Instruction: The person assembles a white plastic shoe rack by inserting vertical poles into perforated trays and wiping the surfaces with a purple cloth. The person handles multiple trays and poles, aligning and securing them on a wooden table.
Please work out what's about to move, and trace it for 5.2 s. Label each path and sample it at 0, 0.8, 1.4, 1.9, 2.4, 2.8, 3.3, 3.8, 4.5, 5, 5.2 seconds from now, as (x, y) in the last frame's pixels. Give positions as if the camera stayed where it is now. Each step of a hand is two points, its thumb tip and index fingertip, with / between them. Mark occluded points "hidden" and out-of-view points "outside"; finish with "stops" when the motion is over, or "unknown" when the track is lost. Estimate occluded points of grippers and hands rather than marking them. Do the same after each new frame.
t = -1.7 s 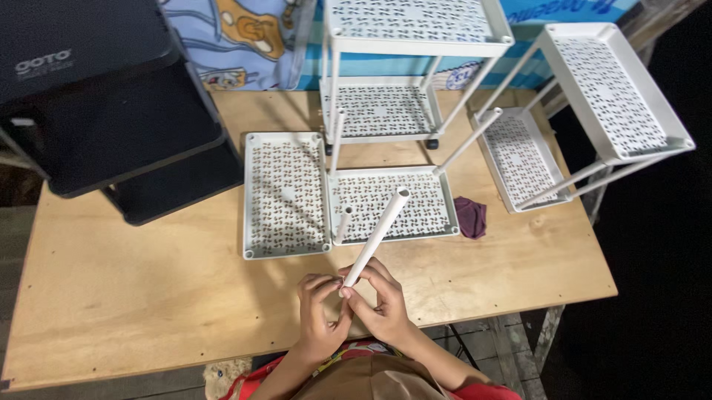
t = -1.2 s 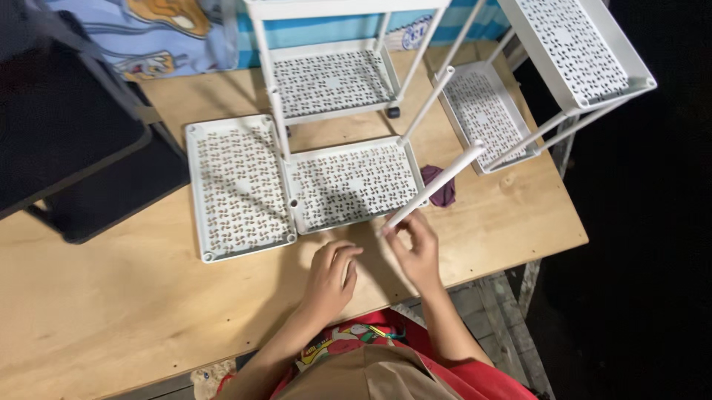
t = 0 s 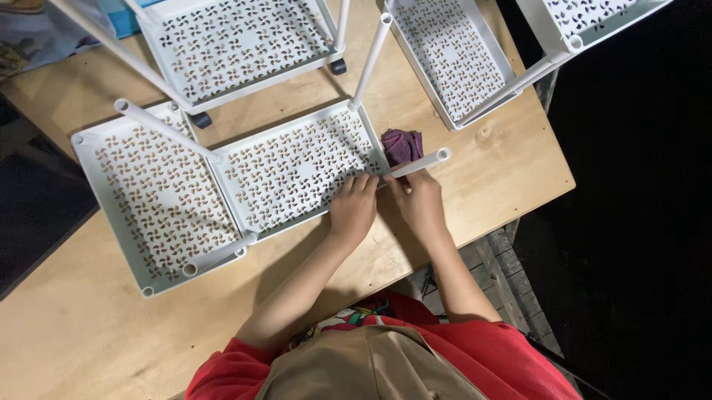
white plastic pole: (418, 164) (419, 161) (419, 163) (418, 156) (402, 178) stops
white perforated tray: (167, 198) (167, 198) (167, 198) (167, 198) (167, 198) (167, 198) (167, 198) (167, 198) (164, 246) (152, 276) (147, 286)
left hand: (372, 192)/(374, 180) (373, 190)/(374, 183) (373, 191)/(373, 184) (373, 197)/(375, 180) (312, 255)/(320, 245) (209, 301)/(215, 289) (126, 310)/(130, 294) (108, 282)/(89, 262) (96, 275)/(91, 254) (62, 304)/(74, 270) (53, 321)/(63, 284)
right hand: (388, 177)/(394, 173) (390, 177)/(393, 170) (393, 177)/(392, 166) (386, 173)/(390, 164) (363, 215)/(381, 198) (273, 285)/(253, 282) (186, 333)/(172, 331) (198, 296)/(182, 282) (165, 351)/(151, 347) (159, 389)/(144, 385) outside

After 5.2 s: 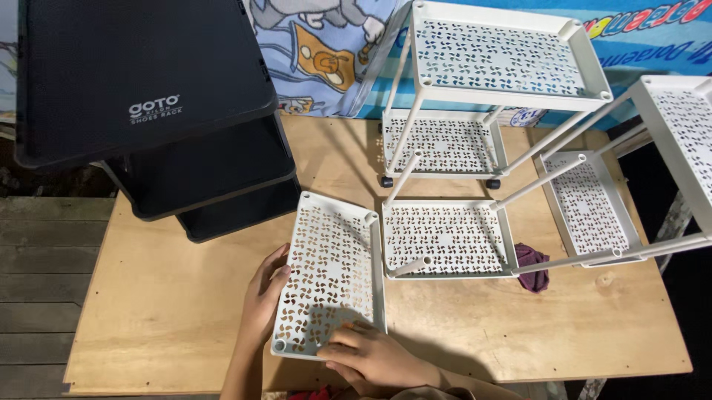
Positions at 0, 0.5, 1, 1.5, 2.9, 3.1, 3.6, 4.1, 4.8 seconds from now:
white perforated tray: (332, 273) (336, 296) (365, 330) (440, 352) (500, 200) (499, 200) (501, 205) (485, 203) (482, 210)
left hand: (286, 268)/(288, 247) (291, 318)/(270, 273) (266, 331)/(248, 297) outside/(311, 335) (426, 283)/(401, 240) (429, 276)/(408, 236) (437, 260)/(421, 226) (415, 261)/(398, 228) (406, 262)/(391, 233)
right hand: (328, 368)/(319, 355) outside outside outside (676, 271)/(657, 218) (663, 265)/(644, 220) (651, 257)/(631, 220) (636, 266)/(612, 223) (632, 269)/(610, 230)

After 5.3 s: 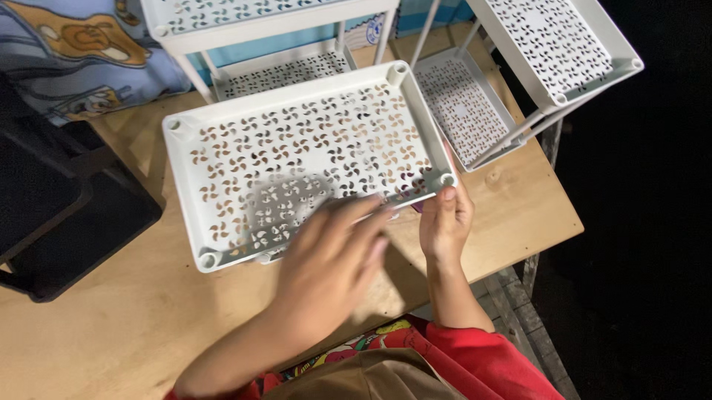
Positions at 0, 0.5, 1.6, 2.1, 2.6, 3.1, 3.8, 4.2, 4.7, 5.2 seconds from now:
white perforated tray: (313, 163) (310, 158) (305, 161) (312, 161) (306, 161) (288, 175) (281, 182) (267, 187) (270, 175) (261, 176)
left hand: (382, 247)/(383, 211) (418, 203)/(444, 171) (408, 210)/(435, 179) (344, 259)/(359, 233) (213, 257)/(208, 230) (227, 257)/(227, 250) (226, 269)/(219, 274) (171, 252)/(178, 235) (156, 147)/(170, 149) (162, 158)/(175, 144)
right hand: (449, 191)/(443, 150) (430, 191)/(434, 165) (420, 208)/(454, 173) (425, 196)/(440, 175) (336, 241)/(311, 230) (237, 270)/(178, 257) (231, 290)/(169, 274) (250, 232)/(194, 221) (199, 177)/(156, 132) (224, 191)/(170, 150)

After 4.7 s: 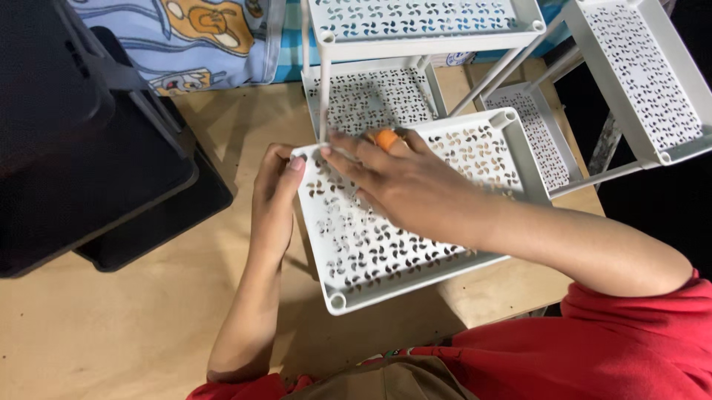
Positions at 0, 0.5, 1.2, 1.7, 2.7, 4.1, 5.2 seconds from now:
white perforated tray: (421, 208) (418, 209) (428, 211) (441, 219) (412, 230) (437, 230) (408, 227)
left hand: (297, 162)/(304, 164) (300, 172)/(308, 160) (296, 169)/(303, 160) (330, 171)/(322, 150) (488, 174)/(526, 136) (490, 257)/(485, 187) (467, 340)/(464, 247)
right hand: (349, 199)/(321, 152) (365, 215)/(327, 170) (538, 118)/(496, 113) (531, 128)/(492, 124) (520, 146)/(493, 136) (528, 149)/(501, 141) (522, 146)/(504, 138)

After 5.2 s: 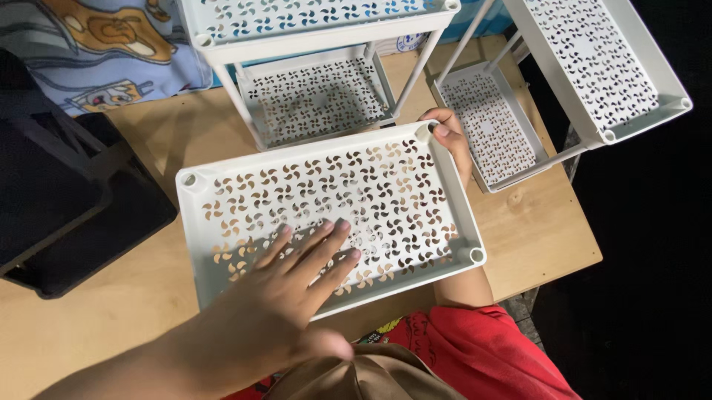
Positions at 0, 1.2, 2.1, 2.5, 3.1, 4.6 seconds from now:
white perforated tray: (334, 222) (241, 264) (227, 241) (232, 238) (240, 273) (262, 353)
left hand: (351, 350)/(354, 248) (142, 255)/(179, 232) (253, 262)/(268, 237) (253, 267)/(269, 236) (238, 322)/(156, 272) (154, 377)/(141, 347)
right hand: (442, 128)/(426, 120) (404, 269)/(390, 249) (295, 250)/(277, 212) (296, 247)/(279, 211) (319, 271)/(300, 210) (453, 305)/(449, 237)

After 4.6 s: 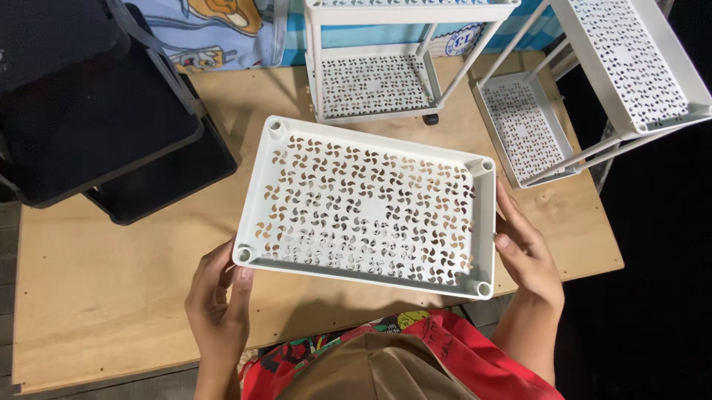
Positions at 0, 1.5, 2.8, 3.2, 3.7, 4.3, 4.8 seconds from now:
white perforated tray: (372, 210) (157, 275) outside outside stops
black tiered shoe rack: (100, 117) (100, 117) (100, 117) (100, 117) (71, 49) (53, 15) (19, 17)
left hand: (247, 264)/(240, 239) (23, 387)/outside (41, 315)/(45, 305) outside outside outside outside
right hand: (497, 237)/(495, 186) (326, 256)/(320, 199) (209, 214)/(192, 173) (219, 157)/(194, 116) (131, 46)/outside (125, 50)/outside (124, 41)/(116, 6)

